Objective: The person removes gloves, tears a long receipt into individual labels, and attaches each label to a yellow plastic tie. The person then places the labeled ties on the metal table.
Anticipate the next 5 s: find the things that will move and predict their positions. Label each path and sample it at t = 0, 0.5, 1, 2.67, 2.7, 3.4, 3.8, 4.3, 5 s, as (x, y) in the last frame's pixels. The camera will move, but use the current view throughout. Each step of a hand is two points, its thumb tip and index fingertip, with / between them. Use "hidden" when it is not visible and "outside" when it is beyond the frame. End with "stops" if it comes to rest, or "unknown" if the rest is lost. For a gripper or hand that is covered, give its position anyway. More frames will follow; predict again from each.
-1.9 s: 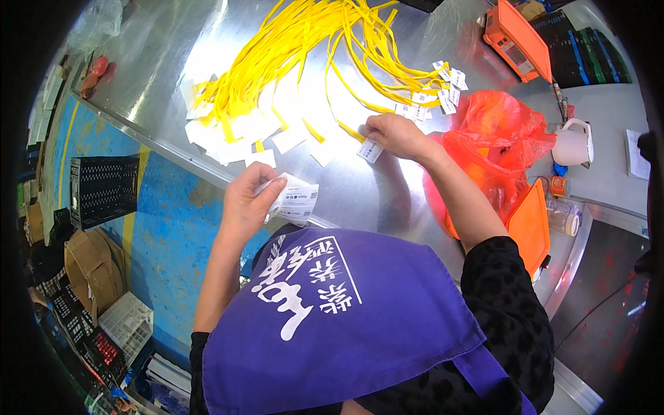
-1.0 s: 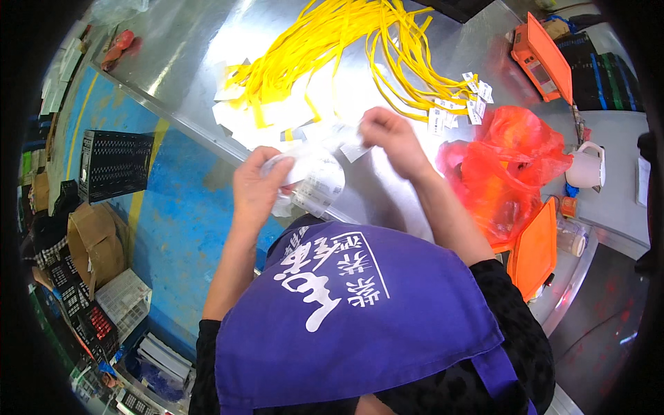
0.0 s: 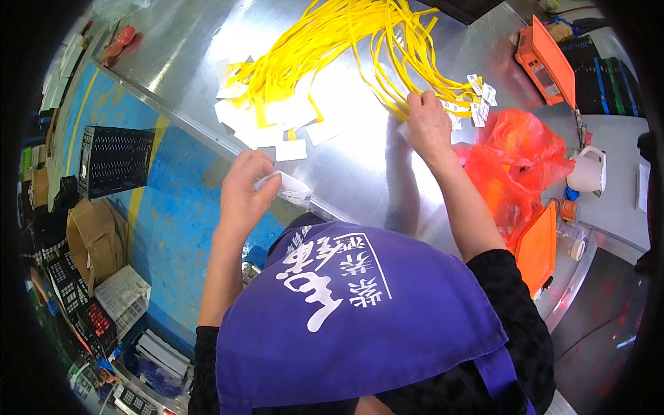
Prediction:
long white strip of printed labels: (289, 188) (305, 184) (294, 182) (303, 193) (304, 192) (322, 182) (313, 187) (312, 186) (301, 186)
yellow tie with white tag: (313, 77) (347, 76) (378, 73) (378, 73) (378, 73) hidden hidden hidden hidden
small white printed label: hidden hidden (380, 136) (420, 126) (420, 126) hidden hidden hidden hidden
small white printed label: hidden hidden hidden hidden hidden (368, 107) (371, 133) (367, 136) (397, 124)
left hand: (276, 171)/(271, 171) (293, 161)/(292, 154) (281, 160)/(269, 167) (289, 175)/(292, 169) (292, 173)/(294, 167) (297, 163)/(292, 164) (296, 171)/(289, 176) (296, 170)/(289, 175) (290, 166)/(291, 153)
right hand: (400, 110)/(406, 108) (358, 155)/(354, 147) (389, 118)/(389, 118) (352, 128)/(360, 125) (354, 128)/(363, 125) (383, 106)/(383, 104) (375, 115)/(372, 114) (371, 120)/(368, 119) (330, 166)/(320, 159)

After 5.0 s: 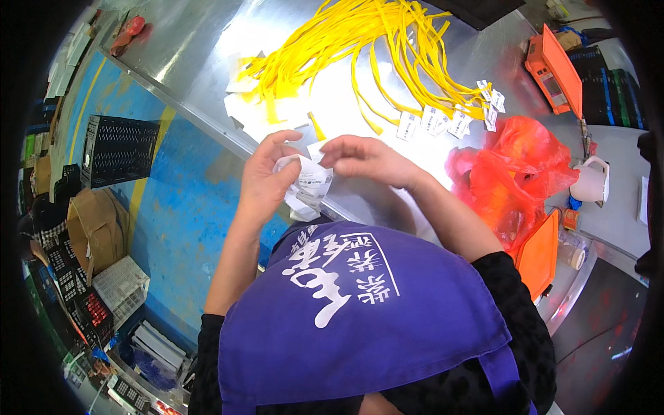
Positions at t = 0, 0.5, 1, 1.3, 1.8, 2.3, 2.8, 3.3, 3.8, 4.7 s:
long white strip of printed labels: (309, 184) (303, 185) (306, 189) (306, 189) (296, 190) (278, 185) (280, 189) (274, 195) (278, 192) (297, 184)
yellow tie with white tag: (313, 80) (313, 80) (313, 80) (313, 80) (313, 80) (313, 80) (313, 80) (343, 84) (376, 82) hidden
yellow tie with white tag: hidden hidden hidden hidden hidden hidden hidden hidden (328, 72) (340, 82)
small white printed label: hidden (393, 138) (387, 142) (383, 142) (454, 95) stops
small white printed label: hidden hidden hidden hidden hidden (333, 138) (323, 152) (400, 125) (431, 119) hidden
left hand: (299, 163)/(301, 150) (296, 161)/(288, 162) (298, 166)/(292, 166) (298, 167)/(292, 167) (282, 164)/(282, 153) (260, 168)/(258, 171) (264, 174)/(261, 176) (258, 189)/(258, 182) (265, 181)/(265, 173) (281, 168)/(280, 167)
right hand: (339, 165)/(329, 158) (403, 119)/(400, 118) (397, 124)/(394, 123) (393, 126)/(391, 125) (369, 124)/(373, 94) (347, 129)/(348, 129) (335, 138)/(334, 140) (399, 100)/(400, 89) (358, 118)/(356, 108) (378, 129)/(378, 131)

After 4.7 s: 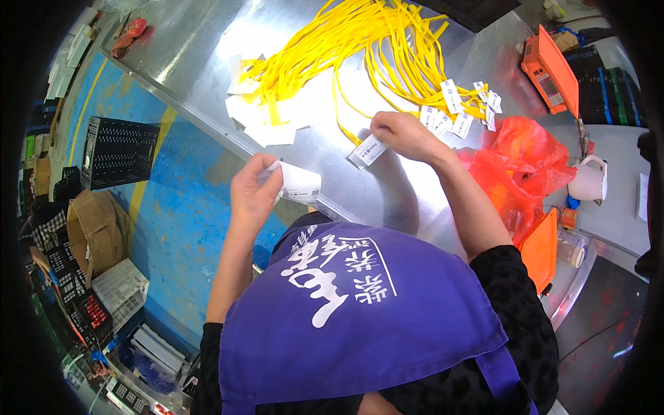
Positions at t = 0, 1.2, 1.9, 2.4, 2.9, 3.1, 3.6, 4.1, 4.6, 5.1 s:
long white strip of printed labels: (298, 184) (290, 183) (318, 175) (299, 189) (293, 190) (285, 192) (301, 195) (323, 183) (318, 192) (316, 193)
yellow tie with white tag: hidden (301, 88) (322, 84) (323, 87) (347, 86) (358, 78) hidden hidden hidden hidden
small white printed label: (370, 148) (408, 119) hidden hidden hidden hidden hidden hidden hidden hidden
small white printed label: hidden hidden (344, 138) (370, 148) (402, 128) hidden hidden hidden hidden hidden
small white printed label: hidden hidden hidden hidden hidden hidden hidden (325, 173) (383, 152) (379, 153)
left hand: (282, 168)/(280, 168) (274, 166)/(275, 156) (296, 162)/(294, 164) (282, 173)/(282, 174) (274, 178)/(273, 181) (275, 181)/(274, 173) (289, 187)/(291, 180) (311, 166)/(310, 164) (307, 180)/(306, 176) (307, 181)/(305, 179)
right hand: (377, 130)/(377, 132) (324, 114)/(323, 103) (360, 132)/(358, 130) (378, 130)/(374, 129) (408, 111)/(408, 103) (405, 86)/(400, 69) (368, 118)/(361, 112) (340, 172)/(338, 168) (396, 136)/(396, 137) (389, 141)/(389, 140)

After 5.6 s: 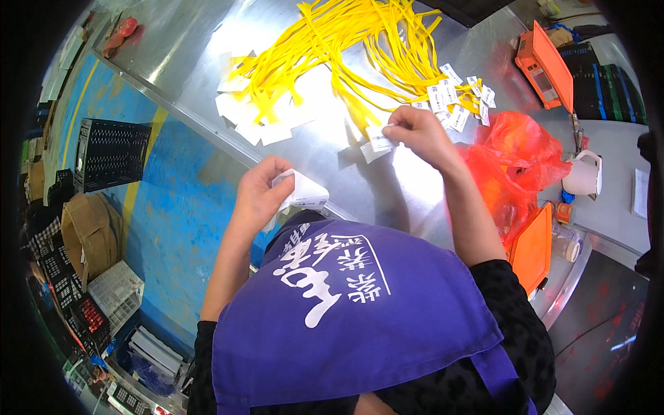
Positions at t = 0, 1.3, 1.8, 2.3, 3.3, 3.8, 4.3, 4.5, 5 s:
long white strip of printed labels: (305, 191) (310, 178) (302, 184) (275, 185) (310, 180) (298, 183) stops
yellow tie with white tag: (336, 88) (336, 88) (338, 86) (355, 82) (350, 82) hidden hidden hidden hidden
yellow tie with white tag: hidden hidden hidden hidden (303, 74) (303, 74) (303, 74) (304, 75) (333, 75)
small white printed label: hidden (384, 123) (378, 148) (428, 93) (425, 96) hidden hidden hidden hidden
small white printed label: hidden hidden hidden hidden hidden (329, 118) (322, 123) (322, 126) (388, 99)
left hand: (296, 179)/(293, 175) (291, 162)/(285, 165) (292, 170)/(286, 170) (263, 168)/(262, 155) (297, 164)/(301, 159) (287, 168)/(283, 168) (286, 175)/(283, 175) (286, 175)/(284, 175) (286, 170)/(289, 162)
right hand: (388, 131)/(391, 132) (392, 114)/(392, 113) (386, 134)/(384, 134) (434, 100)/(437, 85) (338, 160)/(335, 158) (341, 103)/(342, 102) (332, 106)/(332, 107) (332, 107)/(335, 109) (392, 90)/(392, 88)

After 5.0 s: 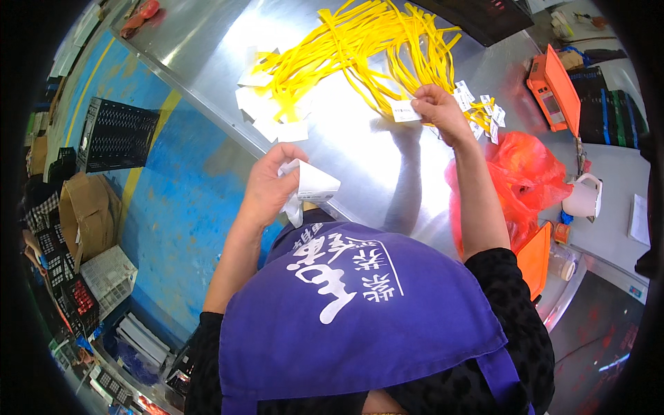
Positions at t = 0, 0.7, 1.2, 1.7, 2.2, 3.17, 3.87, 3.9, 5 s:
long white strip of printed labels: (312, 184) (327, 184) (321, 182) (291, 183) (296, 184) (314, 192) (314, 191) (314, 191) (266, 191)
yellow tie with white tag: (355, 81) (368, 84) hidden hidden hidden hidden hidden hidden hidden
yellow tie with white tag: hidden (348, 83) (330, 84) (330, 84) (331, 84) (325, 86) (326, 86) (326, 85) hidden
small white printed label: hidden hidden (323, 176) (357, 133) (343, 151) (361, 178) (348, 152) (349, 151) hidden
left hand: (304, 170)/(307, 163) (317, 169)/(316, 171) (310, 164)/(309, 164) (278, 164)/(273, 166) (283, 168)/(279, 171) (316, 166)/(340, 137) (315, 166)/(339, 136) (315, 166)/(340, 136) (256, 185)/(247, 179)
right hand: (410, 102)/(410, 100) (384, 159)/(375, 147) (341, 174)/(335, 167) (370, 130)/(368, 127) (354, 148)/(355, 143) (380, 174)/(377, 167) (359, 145)/(354, 140) (358, 145)/(353, 140) (338, 92)/(331, 86)

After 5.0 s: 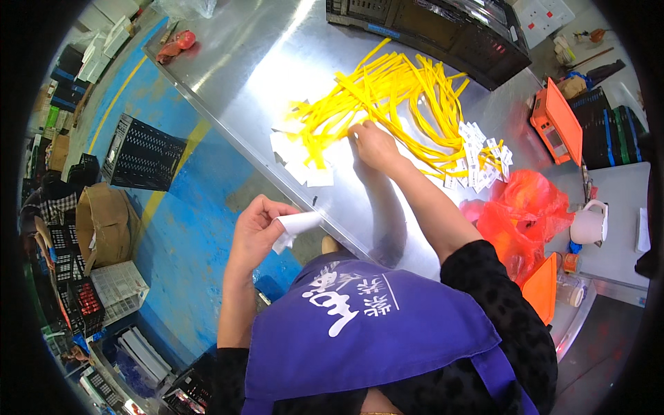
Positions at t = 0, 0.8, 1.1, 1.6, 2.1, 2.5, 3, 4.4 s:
long white strip of printed labels: (297, 225) (355, 231) (357, 230) (370, 241) (359, 248) (358, 246) (358, 246) (346, 227)
yellow tie with white tag: (358, 116) (385, 142) (385, 142) (385, 142) (385, 142) (385, 142) (381, 142) (404, 152)
small white printed label: hidden (362, 222) (364, 222) (414, 192) (395, 214) (390, 192) (386, 196) (434, 183)
left hand: (289, 220)/(281, 213) (353, 215)/(352, 210) (355, 213)/(353, 210) (375, 229)/(365, 222) (361, 236)/(351, 233) (355, 235)/(349, 230) (353, 235)/(349, 230) (336, 213)/(339, 207)
right hand: (360, 141)/(354, 135) (369, 226)/(362, 222) (375, 218)/(375, 215) (424, 187)/(424, 187) (408, 212)/(409, 210) (394, 178)/(395, 175) (387, 181)/(387, 179) (385, 212)/(380, 195)

